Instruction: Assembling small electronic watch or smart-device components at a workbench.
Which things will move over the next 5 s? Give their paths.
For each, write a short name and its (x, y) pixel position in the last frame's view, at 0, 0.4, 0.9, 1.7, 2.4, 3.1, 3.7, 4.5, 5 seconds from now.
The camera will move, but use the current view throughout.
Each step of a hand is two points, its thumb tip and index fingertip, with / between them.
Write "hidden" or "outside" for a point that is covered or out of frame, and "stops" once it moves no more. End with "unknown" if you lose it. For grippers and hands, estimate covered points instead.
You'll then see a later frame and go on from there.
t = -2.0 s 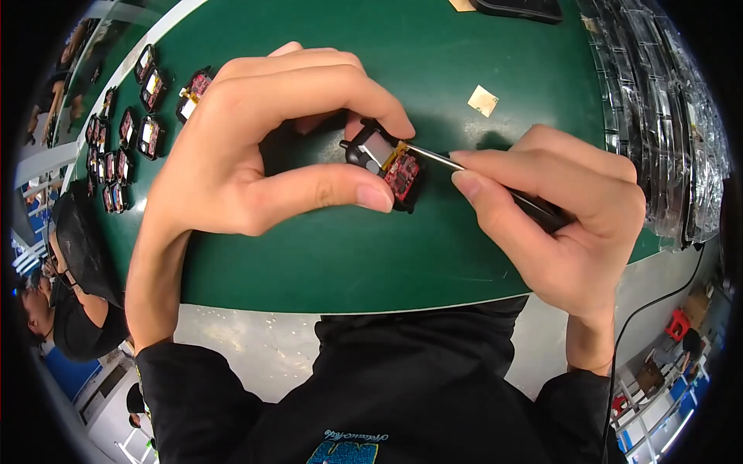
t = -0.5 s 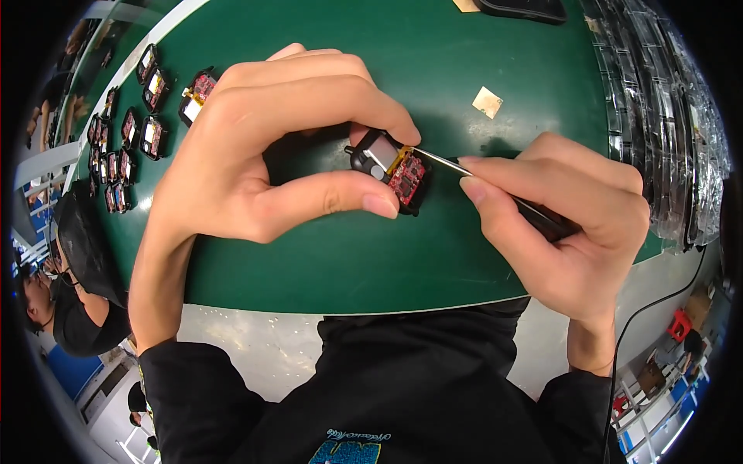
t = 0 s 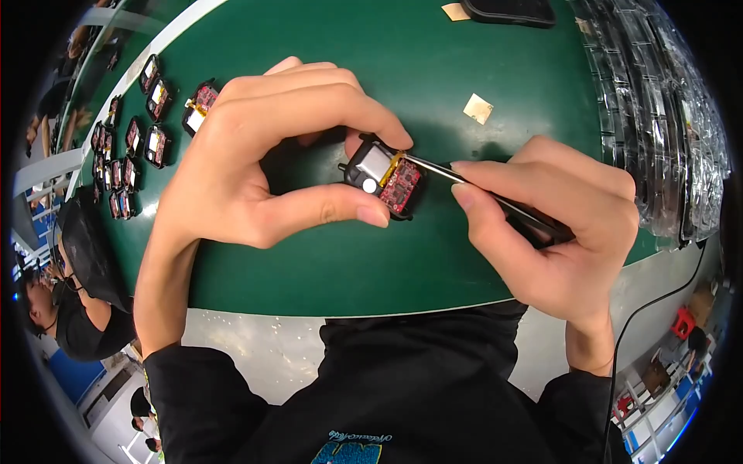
metal tweezers with black grip: (488, 195) (482, 193) (490, 194) (504, 184) (511, 171) (477, 172) (525, 203) (465, 183) (464, 188)
black watch case with red circuit board: (384, 176) (384, 176) (388, 177) (394, 176) (388, 168) hidden (557, 130) (375, 175) (371, 175)
left hand: (369, 245)/(382, 139) (368, 248)/(381, 138) (369, 239)/(384, 139) (373, 230)/(394, 135) (387, 205)/(405, 137) unknown
right hand: (481, 189)/(470, 167) (481, 191)/(464, 171) (482, 187)/(471, 166) (489, 184)/(490, 154) (489, 164)/(498, 134) (464, 172)/(468, 145) (490, 174)/(493, 152) (446, 189)/(444, 168) (445, 188)/(441, 165)

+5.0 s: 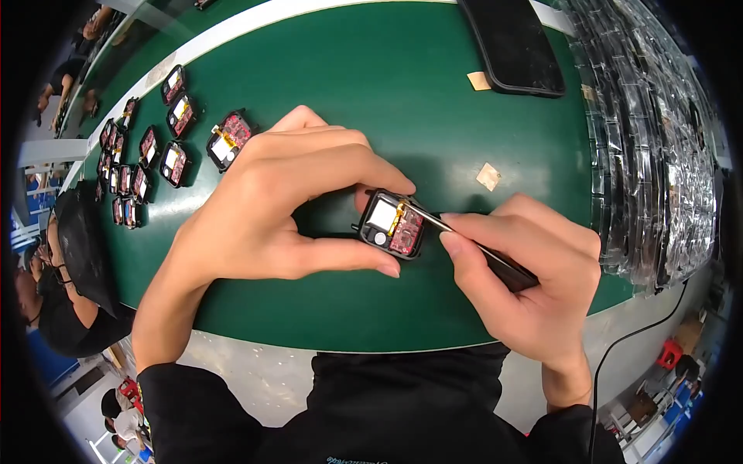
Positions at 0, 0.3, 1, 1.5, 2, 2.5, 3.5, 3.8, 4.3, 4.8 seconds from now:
metal tweezers with black grip: (474, 244) (508, 234) (489, 230) (499, 222) (455, 235) (497, 228) (471, 250) (469, 249) (443, 233) (472, 256)
black watch case with red circuit board: (392, 225) (390, 217) (390, 217) (390, 217) (390, 217) (390, 217) (386, 241) (386, 235) (388, 236) (378, 249)
black watch case with red circuit board: outside outside outside outside (162, 90) stops
left hand: (380, 278)/(395, 187) (374, 260)/(392, 169) outside (245, 3)/(234, 1) (173, 88)/(167, 85) (323, 222)/(307, 130) (371, 302)/(380, 197) (372, 292)/(372, 187) (373, 296)/(376, 191) (359, 324)/(364, 206)
right hand: (456, 241)/(456, 222) (492, 233)/(497, 213) (472, 225)/(476, 207) (486, 219)/(488, 203) (446, 235)/(448, 212) (478, 227)/(483, 206) (458, 252)/(456, 230) (466, 250)/(462, 225) (457, 245)/(450, 224) (462, 261)/(452, 236)

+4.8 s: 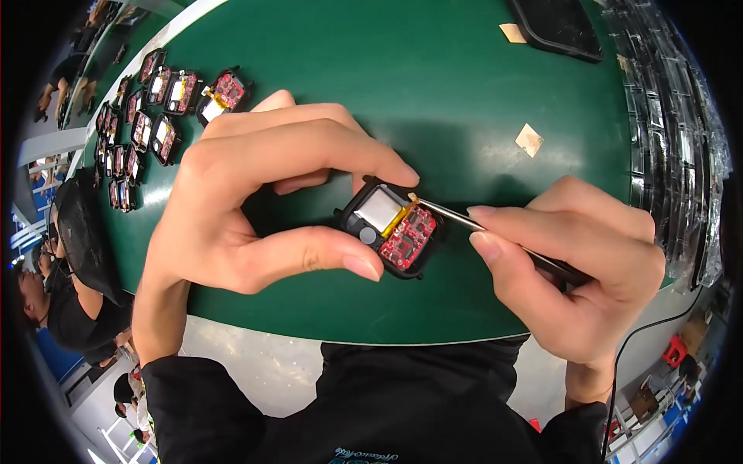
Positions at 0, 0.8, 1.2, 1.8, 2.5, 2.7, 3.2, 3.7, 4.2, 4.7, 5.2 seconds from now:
metal tweezers with black grip: (502, 237) (494, 246) (452, 235) (524, 234) (504, 211) (506, 213) (518, 214) (509, 214) (554, 194) (525, 220) (519, 215)
black watch case with red circuit board: (92, 85) (92, 85) (92, 85) (92, 85) (92, 85) (92, 85) (92, 85) (177, 4) (432, 183) (426, 208) (427, 199)
left hand: (369, 315)/(376, 176) (378, 302)/(383, 194) (377, 301)/(379, 194) (380, 254)/(400, 177) unknown
right hand: (488, 241)/(479, 212) (487, 240)/(474, 217) (484, 243)/(466, 229) (506, 223)/(518, 197) (491, 212)/(494, 188) (492, 214)/(497, 187) (501, 214)/(504, 187) (492, 212)/(501, 184) (534, 186)/(546, 158) (513, 220)/(513, 199) (507, 217)/(505, 194)

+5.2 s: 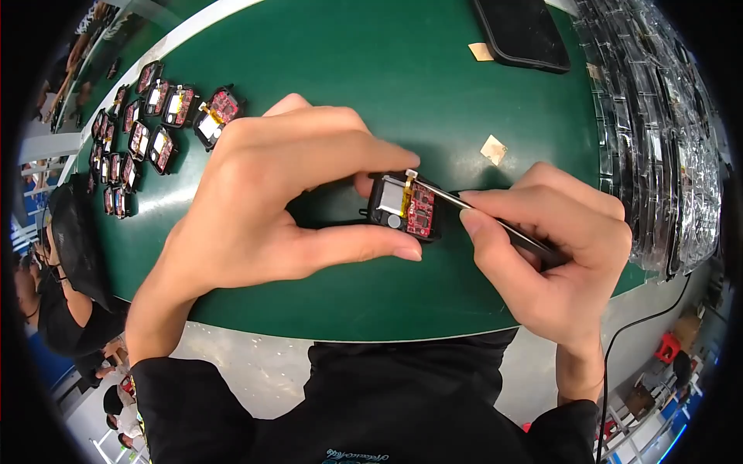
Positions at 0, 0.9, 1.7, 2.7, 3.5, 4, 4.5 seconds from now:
metal tweezers with black grip: (488, 218) (487, 229) (485, 235) (503, 224) (455, 210) (481, 220) (477, 219)
black watch case with red circuit board: (403, 206) (392, 218) (390, 226) (370, 182) hidden hidden hidden
black watch case with red circuit board: (88, 87) (88, 87) (88, 87) (88, 87) (88, 87) (124, 48) (171, 10)
left hand: (385, 265)/(401, 164) (360, 284)/(379, 174) (369, 282)/(382, 191) (363, 213)/(372, 124) unknown
right hand: (477, 221)/(474, 199) (479, 233)/(472, 208) (474, 234)/(466, 214) (482, 212)/(494, 190) (447, 215)/(450, 191) (463, 219)/(464, 196) (460, 217)/(465, 193)

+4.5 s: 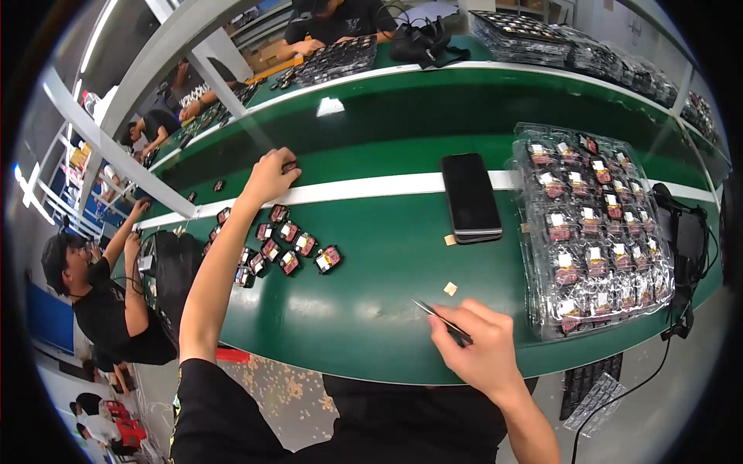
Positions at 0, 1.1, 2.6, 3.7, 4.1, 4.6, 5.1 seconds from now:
metal tweezers with black grip: (443, 321) (464, 319) (446, 321) (449, 323) (435, 314) (449, 327) (448, 330)
black watch case with red circuit board: (288, 167) (414, 315) (412, 320) (412, 322) (412, 323) (405, 330) (406, 331)
left hand: (296, 173)/(289, 163) (393, 333)/(409, 292) (397, 338)/(404, 293) unknown
right hand: (435, 320)/(437, 309) (454, 316)/(456, 305) (442, 320)/(438, 310) (446, 322)/(441, 308) (445, 321)/(439, 306) (446, 328)/(439, 316) (446, 331)/(438, 319)

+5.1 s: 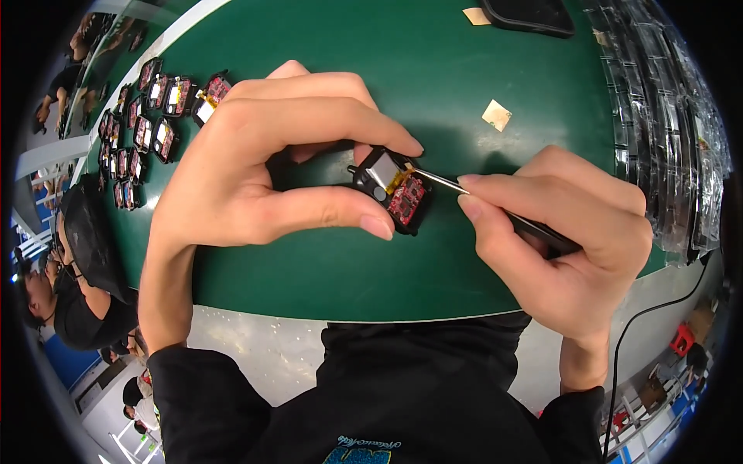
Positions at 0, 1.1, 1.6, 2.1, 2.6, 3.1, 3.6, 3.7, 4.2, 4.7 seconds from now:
black watch case with red circuit board: (392, 189) (401, 200) (407, 201) (408, 203) (402, 199) (398, 199) stops
left hand: (366, 260)/(383, 146) (380, 269)/(392, 166) (384, 270)/(398, 170) (381, 273)/(399, 172) (375, 280)/(395, 163) (354, 276)/(363, 153) (366, 275)/(372, 155) (377, 283)/(386, 161) (376, 276)/(388, 162) (380, 278)/(391, 161)
right hand: (487, 208)/(475, 186) (492, 219)/(484, 192) (495, 228)/(491, 195) (494, 227)/(494, 193) (491, 223)/(490, 193) (490, 217)/(487, 190) (490, 218)/(484, 192) (489, 217)/(481, 192) (488, 215)/(480, 193) (485, 217)/(475, 196)

